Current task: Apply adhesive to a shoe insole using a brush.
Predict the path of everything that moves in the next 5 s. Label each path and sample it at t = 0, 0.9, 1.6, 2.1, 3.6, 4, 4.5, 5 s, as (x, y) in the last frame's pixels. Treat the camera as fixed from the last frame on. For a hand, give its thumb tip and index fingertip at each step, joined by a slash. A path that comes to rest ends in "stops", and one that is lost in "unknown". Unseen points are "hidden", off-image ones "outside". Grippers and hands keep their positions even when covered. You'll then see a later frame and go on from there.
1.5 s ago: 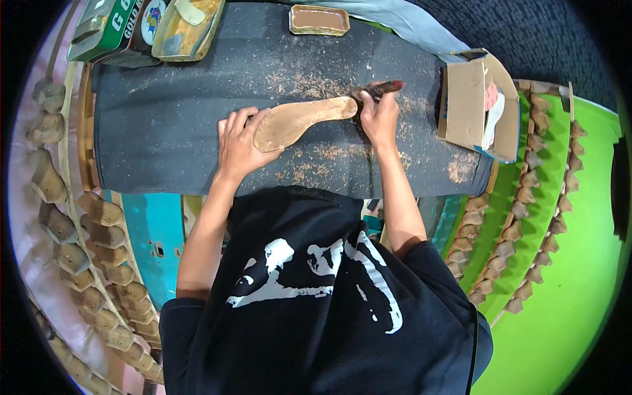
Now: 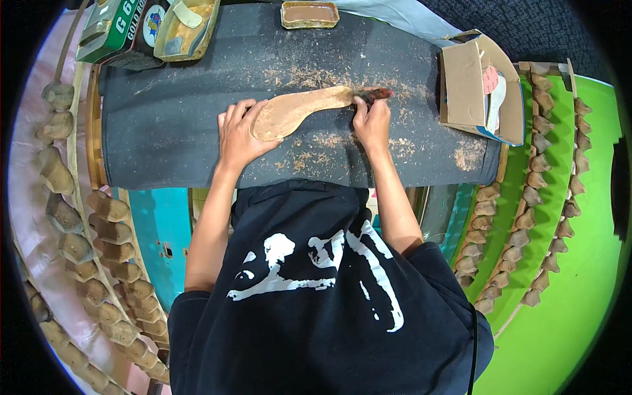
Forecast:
tan and cream shoe insole: (298, 106) (297, 108) (301, 103) (303, 106) (306, 124) stops
red-handled glue brush: (368, 95) (339, 80) (362, 99) (389, 90) (351, 2) (347, 6) (331, 12) (334, 13)
left hand: (276, 141)/(265, 103) (277, 140)/(265, 102) (279, 140)/(268, 101) (278, 143)/(266, 104) (295, 64)/(284, 23) (290, 58)/(285, 27) (291, 57)/(286, 26) (281, 65)/(274, 34)
right hand: (357, 100)/(363, 92) (314, 87)/(326, 78) (344, 103)/(348, 100) (363, 95)/(366, 94) (342, 10)/(349, 11) (338, 13)/(343, 13) (313, 17)/(330, 17) (329, 10)/(348, 13)

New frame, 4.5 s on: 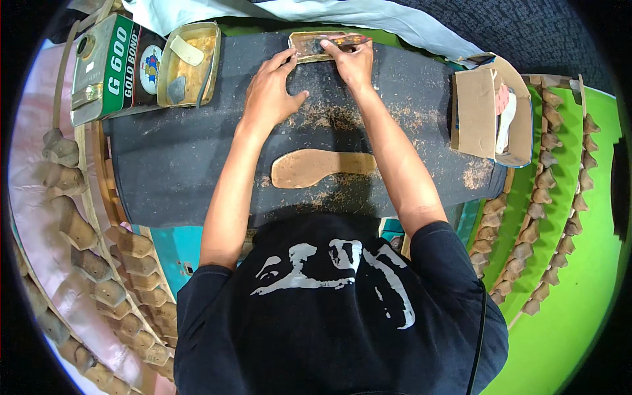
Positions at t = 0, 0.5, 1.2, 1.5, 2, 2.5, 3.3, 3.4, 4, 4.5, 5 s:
tan and cream shoe insole: (322, 164) (322, 164) (322, 168) (321, 181) (313, 225) (311, 292) (287, 322) (281, 320) (261, 309) stops
left hand: (302, 93)/(294, 59) (292, 103)/(282, 69) (283, 180)/(268, 158) (262, 181)/(253, 170) (275, 236)/(264, 217) (303, 293)/(304, 278) (274, 330)/(268, 323) (268, 327)/(262, 320) (245, 309)/(240, 302) (248, 306)/(241, 299) (249, 308)/(240, 304)
right hand: (321, 43)/(338, 40) (338, 35)/(357, 35) (357, 175)/(366, 157) (382, 168)/(389, 168) (366, 211)/(357, 187) (352, 271)/(334, 257) (311, 301)/(298, 299) (305, 303)/(295, 299) (286, 302)/(278, 296) (287, 305)/(279, 297) (291, 300)/(284, 291)

